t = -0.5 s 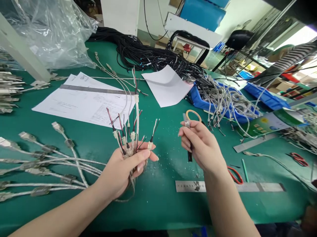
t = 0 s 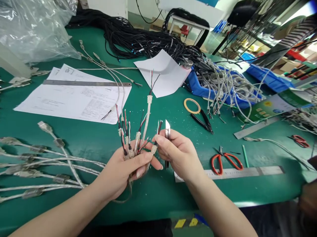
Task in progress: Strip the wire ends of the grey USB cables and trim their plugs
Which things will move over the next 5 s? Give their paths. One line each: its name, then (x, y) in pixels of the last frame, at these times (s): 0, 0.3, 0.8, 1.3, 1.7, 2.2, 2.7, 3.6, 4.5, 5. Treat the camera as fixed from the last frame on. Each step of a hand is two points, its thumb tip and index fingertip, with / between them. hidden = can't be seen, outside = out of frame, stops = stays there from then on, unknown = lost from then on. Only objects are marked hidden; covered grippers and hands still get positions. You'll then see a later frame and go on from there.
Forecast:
bunch of grey USB cables: (135, 147) (133, 149) (132, 147) (130, 148) (130, 149) (139, 147) (146, 152) (121, 143) (124, 148) (124, 148)
metal craft knife: (167, 140) (167, 141) (167, 144) (165, 144) (166, 147) (206, 133) (228, 133) (173, 157) (162, 159) (164, 159)
left hand: (154, 150)/(154, 151) (155, 151)/(152, 155) (154, 152)/(149, 153) (155, 155)/(144, 156) (156, 157)/(145, 154) (153, 151)/(152, 153) (156, 154)/(155, 153) (145, 139)/(146, 140) (149, 148)/(149, 149) (149, 148)/(150, 146)
right hand: (157, 136)/(157, 142) (157, 137)/(154, 142) (156, 146)/(153, 150) (156, 145)/(155, 157) (151, 151)/(151, 150) (199, 123)/(192, 120) (210, 124)/(201, 123) (155, 160)/(156, 174) (142, 168)/(157, 169) (145, 163)/(147, 174)

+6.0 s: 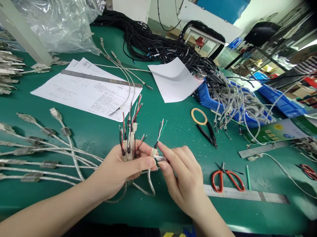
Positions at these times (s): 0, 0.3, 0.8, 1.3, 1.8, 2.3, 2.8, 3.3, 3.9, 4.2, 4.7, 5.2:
bunch of grey USB cables: (130, 150) (130, 150) (130, 150) (131, 151) (133, 154) (135, 157) (143, 151) (139, 150) (139, 152) (139, 153) (137, 152) (134, 151)
metal craft knife: (161, 159) (162, 158) (166, 158) (163, 159) (183, 172) (176, 186) (203, 165) (192, 153) (187, 153) (185, 156) (177, 147) (168, 159)
left hand: (156, 158)/(149, 154) (158, 158)/(148, 154) (157, 155)/(148, 156) (158, 157)/(147, 156) (161, 164)/(154, 160) (164, 172)/(155, 167) (158, 158)/(160, 159) (161, 157)/(158, 158) (160, 163)/(159, 168) (159, 161)/(160, 171) (159, 160)/(158, 164) (157, 161)/(156, 162)
right hand: (161, 163)/(157, 145) (161, 161)/(159, 143) (164, 161)/(161, 143) (162, 162)/(160, 145) (166, 165)/(160, 159) (165, 167)/(161, 166) (180, 153)/(176, 151) (175, 145)/(171, 160) (169, 151)/(165, 150) (167, 158)/(165, 156) (177, 151)/(167, 155) (167, 159)/(163, 158)

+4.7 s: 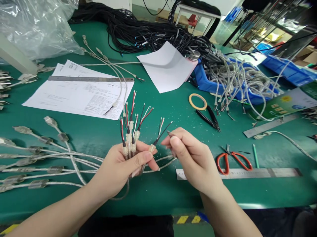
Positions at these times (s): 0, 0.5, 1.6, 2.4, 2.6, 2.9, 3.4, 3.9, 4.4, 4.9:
metal craft knife: (172, 136) (163, 149) (173, 150) (172, 158) (176, 161) (176, 163) (179, 161) (164, 158) (161, 156) (159, 156)
left hand: (154, 152)/(154, 155) (152, 152)/(152, 153) (155, 155)/(154, 160) (151, 154)/(153, 161) (151, 153)/(154, 160) (152, 157)/(154, 160) (153, 159)/(155, 165) (149, 154)/(152, 158) (148, 155)/(151, 156) (150, 157)/(151, 159)
right hand: (171, 139)/(162, 146) (163, 149)/(158, 149) (161, 150)/(162, 150) (162, 153)/(162, 159) (162, 153)/(163, 161) (162, 156)/(162, 164) (162, 157)/(162, 166) (164, 158)/(157, 150) stops

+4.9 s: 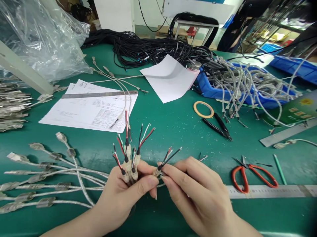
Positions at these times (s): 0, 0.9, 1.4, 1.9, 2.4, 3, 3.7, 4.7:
left hand: (155, 176)/(156, 178) (160, 180)/(153, 181) (158, 179)/(152, 180) (154, 175)/(153, 178) (155, 177)/(154, 178) (155, 178)/(154, 178) (152, 175)/(152, 176) (155, 178)/(155, 178)

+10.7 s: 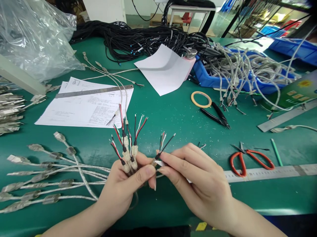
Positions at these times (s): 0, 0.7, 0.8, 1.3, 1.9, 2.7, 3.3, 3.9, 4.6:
left hand: (153, 164)/(152, 170) (154, 168)/(151, 167) (155, 169)/(151, 166) (154, 164)/(152, 167) (156, 167)/(152, 166) stops

